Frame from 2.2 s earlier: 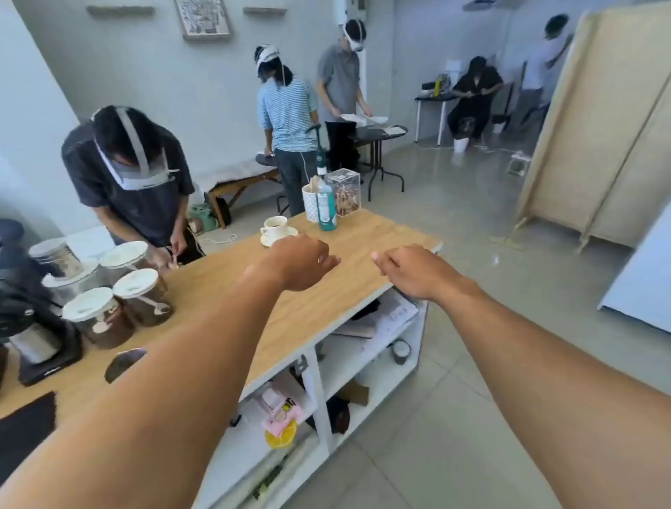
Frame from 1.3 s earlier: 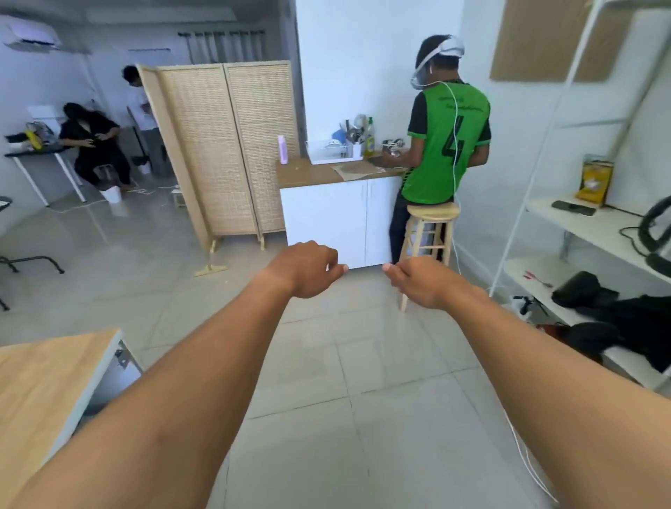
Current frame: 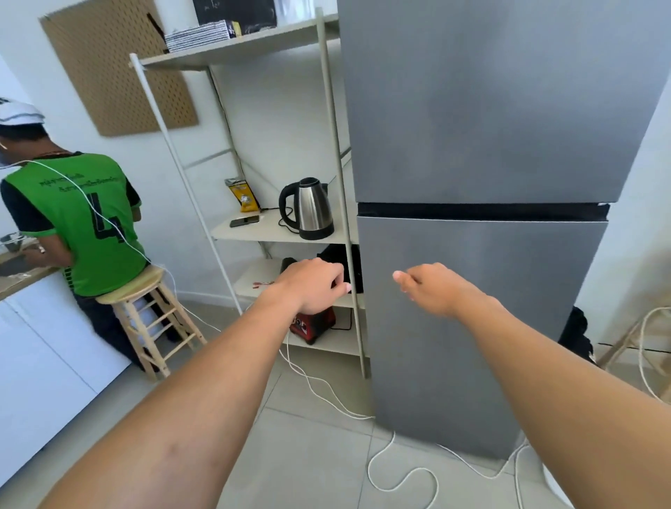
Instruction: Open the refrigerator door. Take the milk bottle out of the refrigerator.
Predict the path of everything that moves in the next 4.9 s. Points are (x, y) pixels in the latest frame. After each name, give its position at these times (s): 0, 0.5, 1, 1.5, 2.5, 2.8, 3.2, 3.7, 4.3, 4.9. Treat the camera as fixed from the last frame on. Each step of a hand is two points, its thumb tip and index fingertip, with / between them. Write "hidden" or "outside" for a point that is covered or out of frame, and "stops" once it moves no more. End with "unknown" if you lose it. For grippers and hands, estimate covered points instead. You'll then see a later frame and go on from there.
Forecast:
gray lower refrigerator door: (461, 352) (461, 352) (461, 352) (461, 352) (468, 335) (465, 333) (456, 342) (445, 344) (453, 371) (511, 416)
left hand: (348, 282)/(335, 286) (411, 220)/(415, 199) (400, 177)/(409, 150) (383, 156)/(397, 134) (381, 157)/(392, 133) (382, 158)/(393, 134) (382, 163)/(394, 144) (398, 209)/(405, 209) (429, 263)/(447, 269) (468, 335)/(477, 342)
right hand: (398, 271)/(411, 298) (456, 241)/(470, 259) (432, 224)/(437, 225) (380, 214)/(384, 199) (376, 211)/(380, 209) (377, 213)/(379, 212) (368, 228)/(376, 226) (395, 225)/(401, 222) (427, 264)/(445, 256) (559, 342)/(565, 307)

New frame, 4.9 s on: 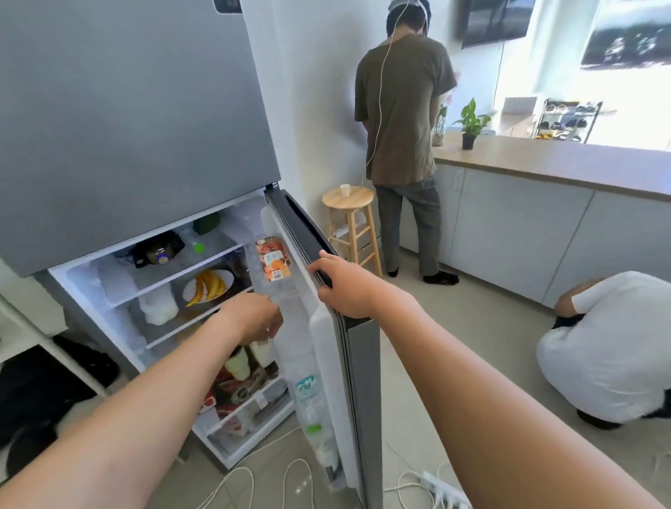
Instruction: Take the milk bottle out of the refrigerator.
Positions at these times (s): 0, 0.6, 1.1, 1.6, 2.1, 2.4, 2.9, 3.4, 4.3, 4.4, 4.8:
gray lower refrigerator door: (320, 362) (352, 336) (362, 328) (359, 326) (358, 321) (388, 301) stops
left hand: (262, 331)/(272, 330) (346, 316)/(345, 313) (371, 299)/(368, 297) (371, 304)/(371, 301) (377, 297)/(371, 294) (370, 308)/(373, 285) (330, 403)/(332, 386) (354, 414)/(341, 390) (387, 397)/(385, 393) (388, 395)/(383, 387) (384, 380)/(390, 382)
right hand: (320, 286)/(308, 262) (410, 251)/(409, 250) (415, 248)/(431, 237) (418, 254)/(430, 238) (422, 248)/(434, 237) (405, 261)/(411, 246) (363, 370)/(363, 354) (359, 368)/(355, 342) (367, 365)/(358, 340) stops

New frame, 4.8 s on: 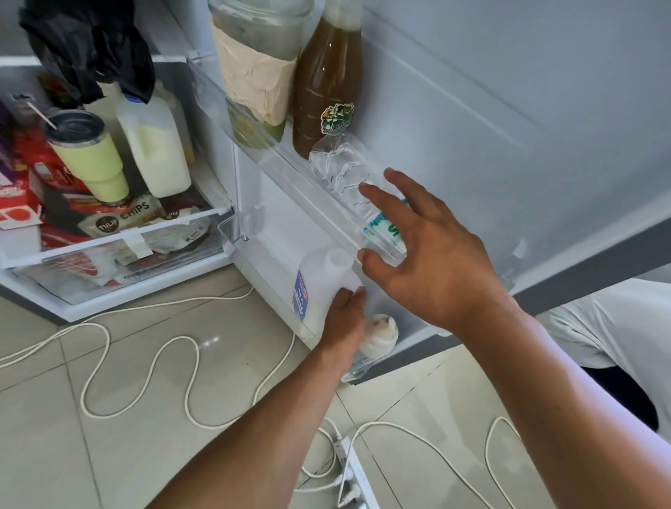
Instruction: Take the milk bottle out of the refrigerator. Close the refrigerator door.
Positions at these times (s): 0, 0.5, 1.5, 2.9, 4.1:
gray lower refrigerator door: (440, 131) (440, 131) (440, 131) (440, 131) (177, 35)
white plastic milk bottle: (323, 292) (288, 290) (238, 282) hidden hidden
white bottle cap: (335, 259) (268, 253) (158, 169) hidden hidden
left hand: (361, 285)/(368, 292) (314, 274)/(316, 286) (216, 220)/(208, 245) unknown
right hand: (363, 247)/(359, 176) (348, 251)/(350, 177) (345, 251)/(351, 184) unknown

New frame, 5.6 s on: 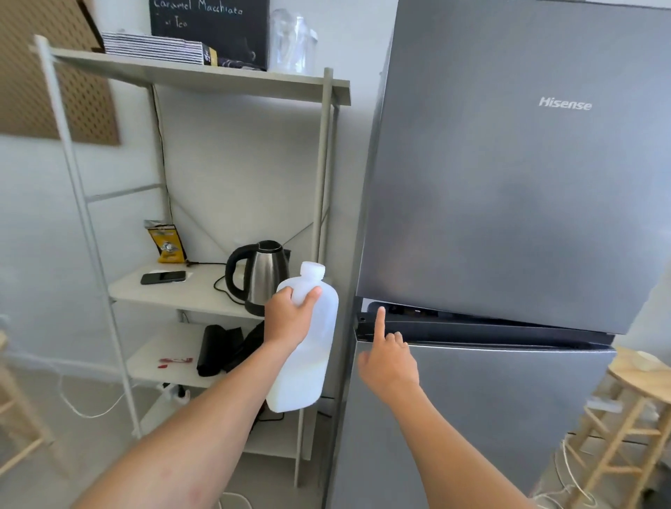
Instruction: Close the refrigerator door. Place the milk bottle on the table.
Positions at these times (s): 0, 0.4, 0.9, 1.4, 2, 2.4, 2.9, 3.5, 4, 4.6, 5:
gray lower refrigerator door: (467, 436) (456, 415) (457, 410) (457, 410) (457, 410) (457, 410) hidden hidden hidden hidden hidden
white plastic milk bottle: (304, 344) (297, 342) (298, 339) (301, 350) (252, 437) outside hidden hidden hidden hidden hidden
white bottle cap: (312, 270) (308, 276) (306, 277) (305, 287) (228, 348) (54, 466) hidden hidden hidden hidden hidden
left hand: (315, 287)/(297, 311) (310, 291)/(292, 315) (309, 292)/(291, 315) (308, 304)/(293, 327) (240, 365)/(232, 394) (68, 506)/outside unknown
right hand: (369, 348)/(387, 304) (368, 333)/(391, 294) (360, 334)/(388, 289) (365, 339)/(387, 291) (288, 457)/(286, 428) outside unknown

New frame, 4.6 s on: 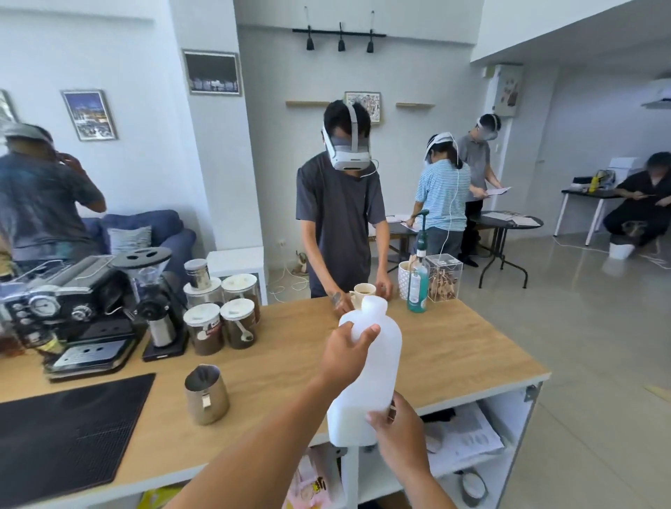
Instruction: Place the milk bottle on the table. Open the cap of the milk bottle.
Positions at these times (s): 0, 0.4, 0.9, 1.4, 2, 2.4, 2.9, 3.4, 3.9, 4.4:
white plastic milk bottle: (365, 378) (356, 380) (343, 372) (289, 335) (252, 337) (243, 342) (244, 343) (243, 345) (237, 339) (237, 344)
white bottle cap: (374, 305) (359, 309) (343, 307) (291, 281) (251, 290) (242, 299) (243, 308) (241, 310) (235, 305) (230, 305)
left hand: (376, 323)/(357, 345) (363, 330)/(343, 349) (346, 325)/(331, 342) (289, 296)/(278, 311) (248, 306)/(234, 316) (235, 317)/(225, 325) (235, 322)/(225, 334) (235, 321)/(230, 343) (239, 322)/(237, 345) (245, 330)/(243, 345)
right hand: (371, 416)/(371, 398) (357, 422)/(362, 389) (348, 410)/(356, 380) (295, 369)/(301, 348) (264, 366)/(265, 354) (255, 373)/(254, 361) (257, 377)/(256, 362) (264, 369)/(256, 363) (250, 302)/(251, 310) (227, 309)/(242, 305)

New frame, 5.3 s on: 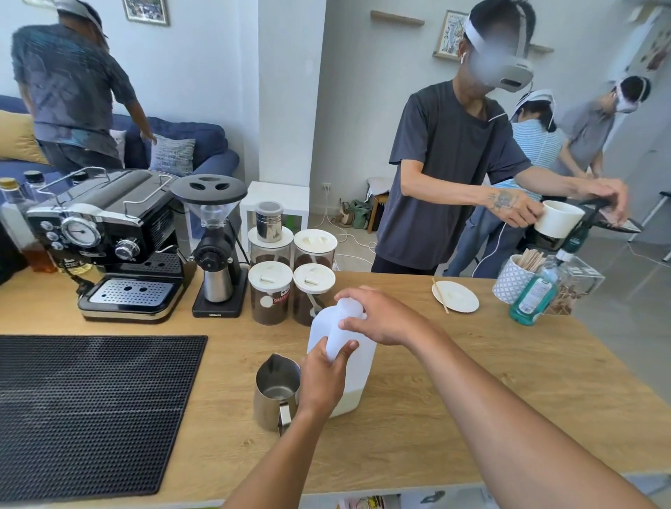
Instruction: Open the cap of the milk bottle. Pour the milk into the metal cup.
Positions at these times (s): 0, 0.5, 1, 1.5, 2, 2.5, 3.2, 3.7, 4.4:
white plastic milk bottle: (343, 360) (344, 370) (348, 375) (344, 375) (344, 375) (339, 368) (340, 352) (330, 372) (328, 386)
white bottle cap: (349, 307) (415, 331) (373, 423) (370, 435) (378, 435) stops
metal cup with handle: (278, 392) (278, 392) (278, 392) (278, 392) (278, 389) (275, 390) (264, 392) (259, 398) (257, 400)
left hand: (352, 338)/(347, 354) (354, 347)/(346, 366) (354, 357)/(343, 380) (329, 378)/(311, 364) (296, 412)/(286, 415) (268, 407)/(276, 415) (255, 406)/(255, 432) (251, 412)/(246, 440) (250, 416)/(247, 445)
right hand: (339, 320)/(333, 295) (400, 333)/(414, 323) (367, 431)/(376, 415) (378, 426)/(375, 433) (335, 392)/(331, 391) (336, 350)/(328, 379) (316, 326)/(353, 335) (295, 365)/(335, 367) (289, 375)/(327, 376)

